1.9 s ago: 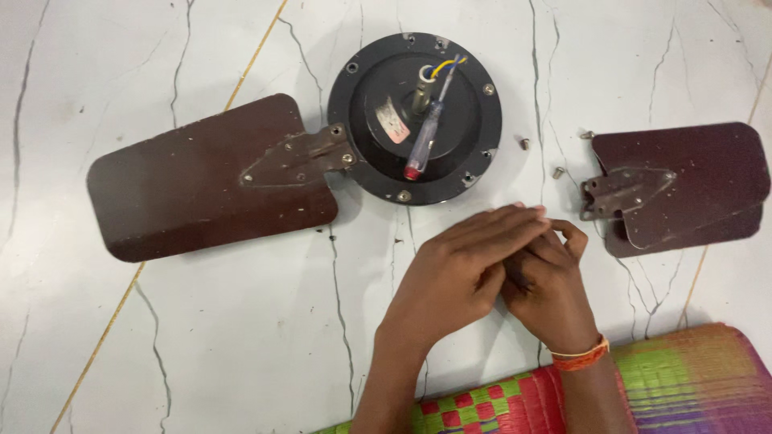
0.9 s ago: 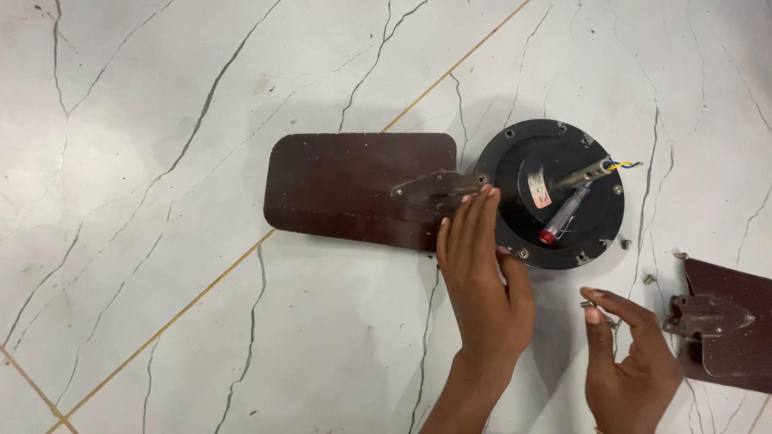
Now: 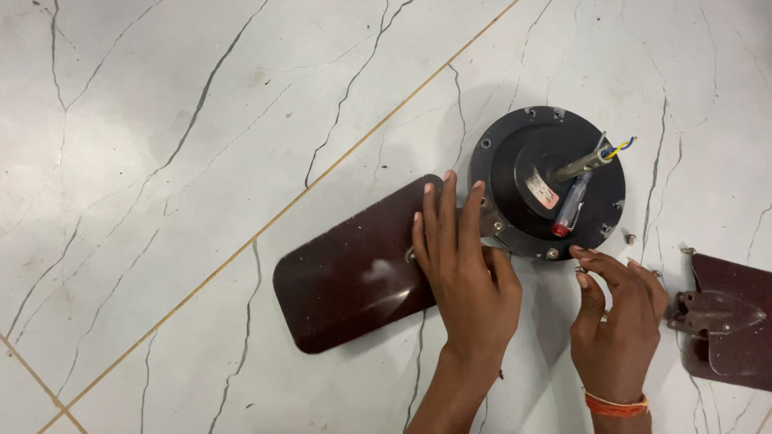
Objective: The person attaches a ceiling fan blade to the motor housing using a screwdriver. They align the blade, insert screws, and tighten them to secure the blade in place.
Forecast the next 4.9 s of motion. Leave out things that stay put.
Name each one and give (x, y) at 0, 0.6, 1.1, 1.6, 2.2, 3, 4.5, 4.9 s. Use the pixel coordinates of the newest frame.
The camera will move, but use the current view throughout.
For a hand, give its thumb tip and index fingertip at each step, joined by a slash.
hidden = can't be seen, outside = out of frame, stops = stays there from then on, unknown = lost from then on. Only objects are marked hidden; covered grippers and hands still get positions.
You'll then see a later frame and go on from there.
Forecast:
black round fan motor housing: (546, 183) (538, 186) (546, 176) (546, 176) (546, 176) (546, 176) (569, 184) (562, 172)
dark brown fan blade: (368, 263) (380, 305) (380, 303) (384, 303) (385, 301) (384, 299) (448, 359) (511, 378)
clear screwdriver with red cap: (577, 195) (577, 195) (577, 195) (577, 195) (577, 195) (582, 188) (615, 226) (652, 215)
small metal screw: (580, 270) (569, 264) hidden hidden (492, 220) (515, 220) stops
left hand: (482, 248)/(476, 185) (482, 250)/(478, 189) (483, 251)/(478, 188) (481, 248)/(475, 190) (483, 250)/(474, 189) (487, 246)/(475, 187) (499, 238)/(490, 201) (500, 250)/(494, 209)
right hand: (584, 273)/(591, 266) (568, 267)/(579, 264) (514, 217)/(501, 210) (510, 229)/(501, 215) (505, 219)/(502, 212) (561, 223)/(595, 192) (627, 219)/(685, 203) (661, 215)/(728, 197)

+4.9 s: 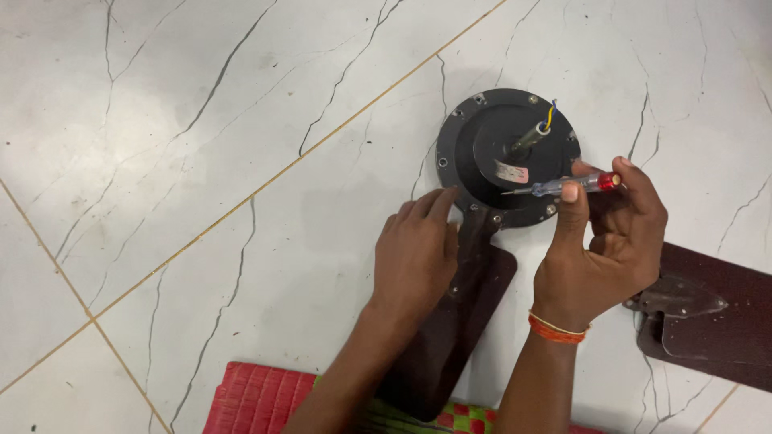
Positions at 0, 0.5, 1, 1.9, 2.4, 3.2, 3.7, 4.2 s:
black round fan motor housing: (508, 158) (489, 156) (500, 145) stops
dark brown fan blade: (444, 323) (442, 320) (449, 317) (464, 320) (464, 320) (464, 320) (477, 317) (466, 320)
clear screwdriver with red cap: (563, 186) (555, 188) (553, 188) (582, 190) (562, 214) (566, 200) (550, 200) (541, 198)
left hand: (453, 223)/(450, 188) (464, 224)/(473, 177) (448, 215)/(476, 164) (454, 215)/(485, 164) (456, 216)/(481, 162) (459, 227)/(474, 184) (475, 239)/(472, 182) (484, 242)/(474, 188)
right hand: (568, 184)/(618, 168) (561, 179)/(602, 170) (557, 180)/(596, 171) (584, 189)/(637, 177) (567, 216)/(615, 203) (574, 202)/(616, 189) (559, 202)/(605, 188) (547, 199)/(589, 188)

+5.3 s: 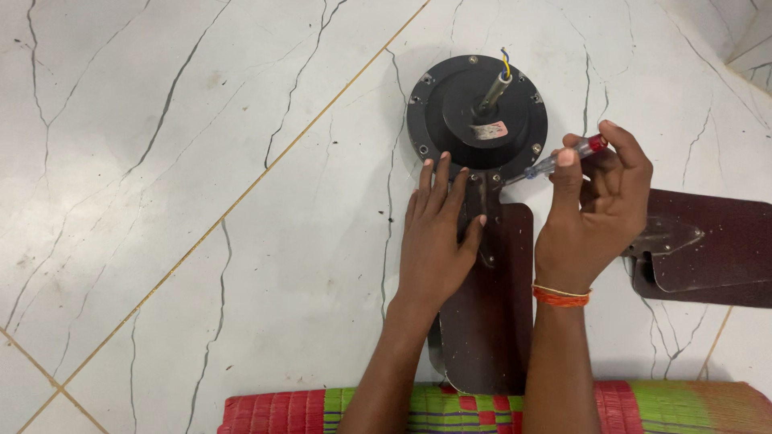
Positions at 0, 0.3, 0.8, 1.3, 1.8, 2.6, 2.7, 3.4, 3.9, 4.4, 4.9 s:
clear screwdriver with red cap: (555, 162) (523, 158) (516, 164) (514, 163) (517, 163) (516, 162) (519, 166) (510, 162) stops
right hand: (565, 151)/(601, 135) (532, 155)/(564, 137) (526, 156)/(556, 139) (523, 157)/(554, 139) (525, 157)/(555, 139) (530, 156)/(558, 145) (530, 156)/(572, 150) (510, 156)/(544, 138) (520, 154)/(544, 142) (513, 155)/(548, 147) (526, 155)/(539, 131)

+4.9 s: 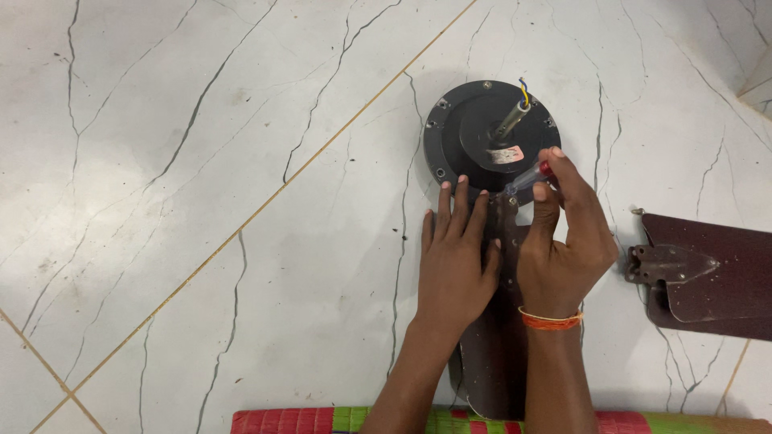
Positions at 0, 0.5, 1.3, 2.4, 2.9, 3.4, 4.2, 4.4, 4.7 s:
right hand: (542, 180)/(555, 158) (547, 180)/(566, 159) (537, 174)/(564, 158) (543, 180)/(563, 167) (540, 180)/(567, 174) (550, 178)/(563, 164) (553, 177)/(566, 157) (536, 179)/(564, 165) (550, 175)/(572, 169)

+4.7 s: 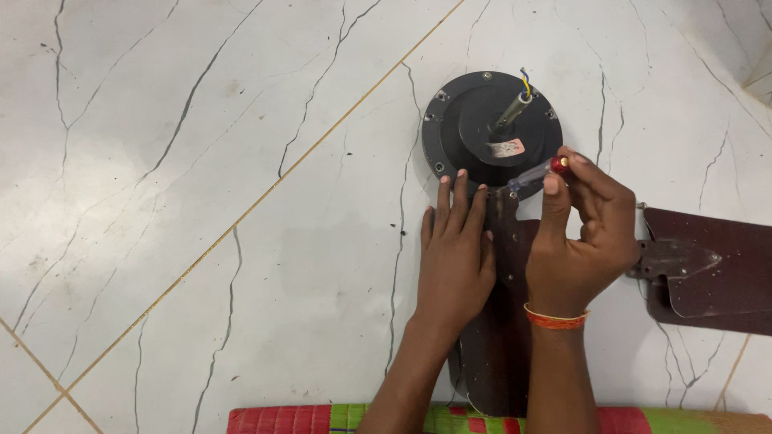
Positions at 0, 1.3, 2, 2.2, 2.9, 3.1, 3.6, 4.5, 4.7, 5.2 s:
dark brown fan blade: (498, 317) (503, 318) (509, 315) (515, 315) (516, 304) (518, 303) (518, 299) (578, 272) (603, 268) (612, 284)
clear screwdriver with red cap: (531, 176) (535, 191) (610, 215) (628, 221) (604, 217) (595, 220) (593, 210) (629, 208) (604, 204) (601, 202)
left hand: (484, 235)/(479, 188) (491, 234)/(482, 191) (490, 231)/(485, 190) (491, 231)/(487, 188) (493, 233)/(482, 185) (494, 236)/(485, 185) (497, 236)/(487, 182) (527, 245)/(498, 187) (528, 248)/(504, 195) (531, 250)/(510, 200)
right hand: (552, 171)/(575, 165) (557, 174)/(586, 178) (629, 188)/(644, 184) (614, 203)/(641, 197) (587, 222)/(609, 205) (584, 226)/(603, 209) (584, 218)/(597, 200) (633, 225)/(697, 225) (614, 219)/(669, 210) (607, 211)/(654, 202)

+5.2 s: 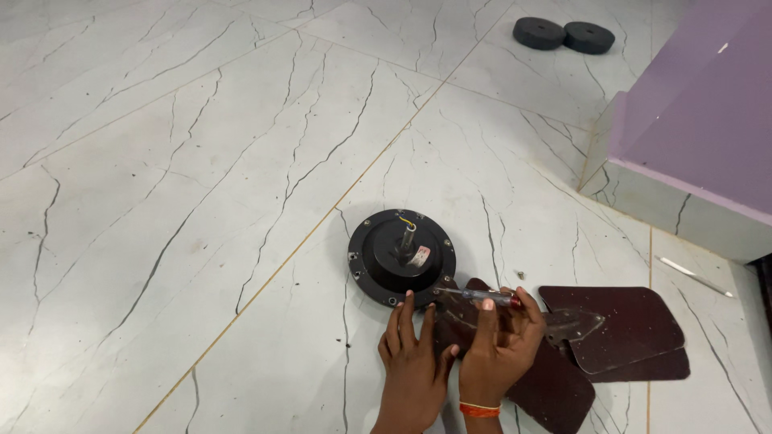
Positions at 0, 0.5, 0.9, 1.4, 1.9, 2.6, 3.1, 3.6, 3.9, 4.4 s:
clear screwdriver with red cap: (481, 297) (471, 297) (469, 297) (461, 298) (520, 297) (493, 296) (465, 306) (463, 305) stops
right hand: (486, 303)/(515, 289) (473, 307)/(503, 290) (470, 307)/(497, 290) (464, 312)/(491, 298) (492, 316)/(521, 331) (488, 318)/(511, 319) (474, 314)/(495, 305) (467, 307)/(492, 296) (467, 307)/(492, 293) (466, 307)/(483, 291)

